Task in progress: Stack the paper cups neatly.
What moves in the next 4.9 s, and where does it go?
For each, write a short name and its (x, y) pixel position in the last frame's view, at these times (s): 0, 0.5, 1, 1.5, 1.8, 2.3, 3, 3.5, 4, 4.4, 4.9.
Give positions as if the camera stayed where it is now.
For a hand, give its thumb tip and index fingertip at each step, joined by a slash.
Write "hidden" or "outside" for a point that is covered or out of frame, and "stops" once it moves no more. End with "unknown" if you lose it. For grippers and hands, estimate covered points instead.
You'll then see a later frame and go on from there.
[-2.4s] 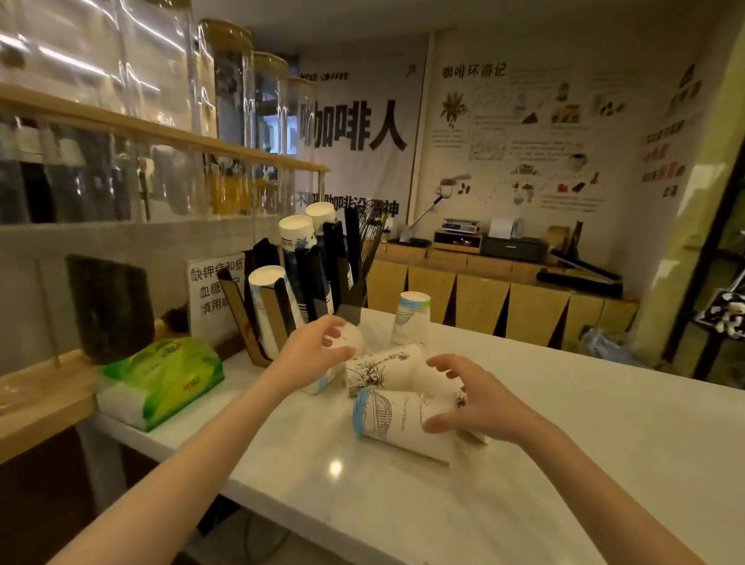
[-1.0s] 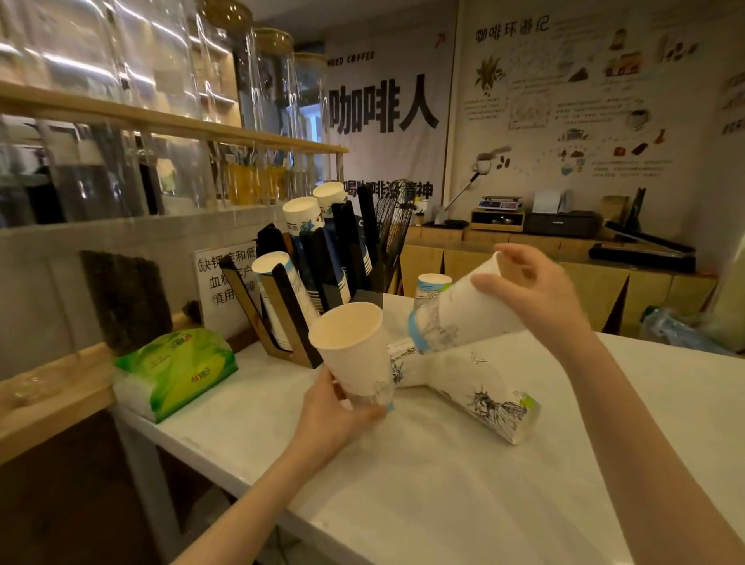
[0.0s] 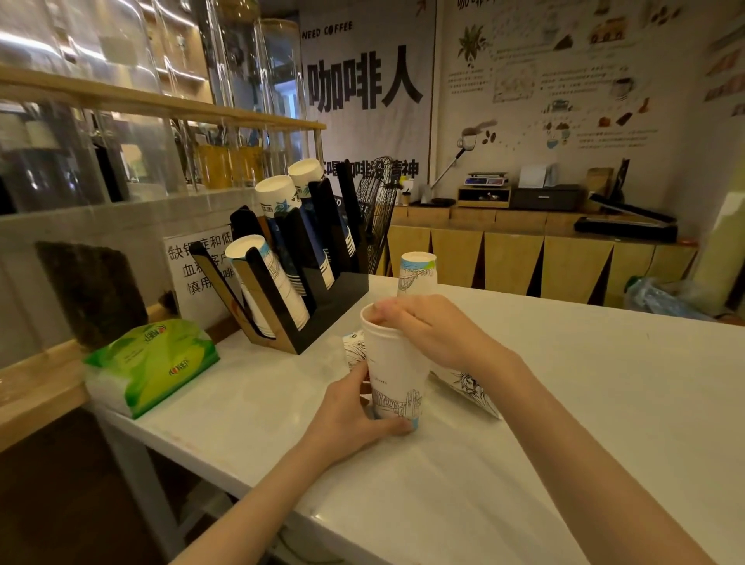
white paper cup with blue base: (396, 379) (398, 376) (398, 376) (398, 376) (398, 376) (398, 376) (399, 384) (399, 378) (384, 274) (395, 205) (409, 227)
white paper cup with blue base: (384, 319) (415, 315) (415, 315) (415, 315) (415, 315) (415, 315) hidden hidden hidden hidden hidden
paper cup with statue drawing: (354, 348) (354, 348) (361, 348) (356, 274) (364, 220) (399, 272) (401, 326) hidden hidden hidden hidden
paper cup with statue drawing: (468, 388) (468, 388) (476, 374) (476, 374) (478, 371) (527, 237) (400, 299) (405, 301) hidden hidden hidden
left hand: (418, 424)/(393, 367) (376, 395)/(378, 351) (380, 374)/(371, 318) (352, 316)/(322, 283) (405, 289)/(364, 243) (416, 329)/(395, 280) (410, 346)/(379, 294) (417, 400)/(393, 321) (362, 285)/(348, 262) (401, 176)/(372, 141) (426, 199)/(408, 165)
right hand: (379, 299)/(364, 315) (441, 325)/(453, 303) (434, 368)/(455, 329) (435, 363)/(455, 332) (436, 359)/(455, 328) (522, 215)/(573, 171) (391, 320)/(404, 262) (396, 335)/(403, 277) (448, 256)/(433, 266) (427, 243)/(445, 235) (434, 260)/(426, 262)

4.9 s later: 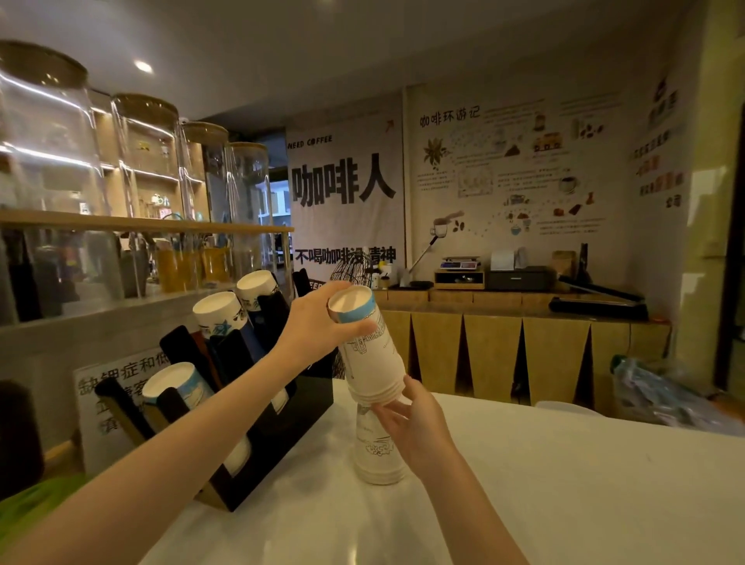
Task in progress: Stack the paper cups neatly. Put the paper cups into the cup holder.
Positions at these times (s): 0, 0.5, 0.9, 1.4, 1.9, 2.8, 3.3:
white paper cup with blue base: (365, 344) (376, 381) (379, 402) (385, 402) (351, 325) (203, 327) (177, 374)
left hand: (376, 321)/(357, 283) (387, 356)/(371, 325) (388, 408)/(351, 351) (392, 451)/(370, 409) (294, 381)/(265, 317) (157, 369)/(148, 355) (150, 371)/(131, 324)
right hand: (393, 384)/(386, 384) (406, 406)/(398, 424) (407, 416)/(395, 422) (408, 411)/(388, 412) (334, 354)/(324, 338) (205, 347)/(199, 346) (218, 395)/(236, 406)

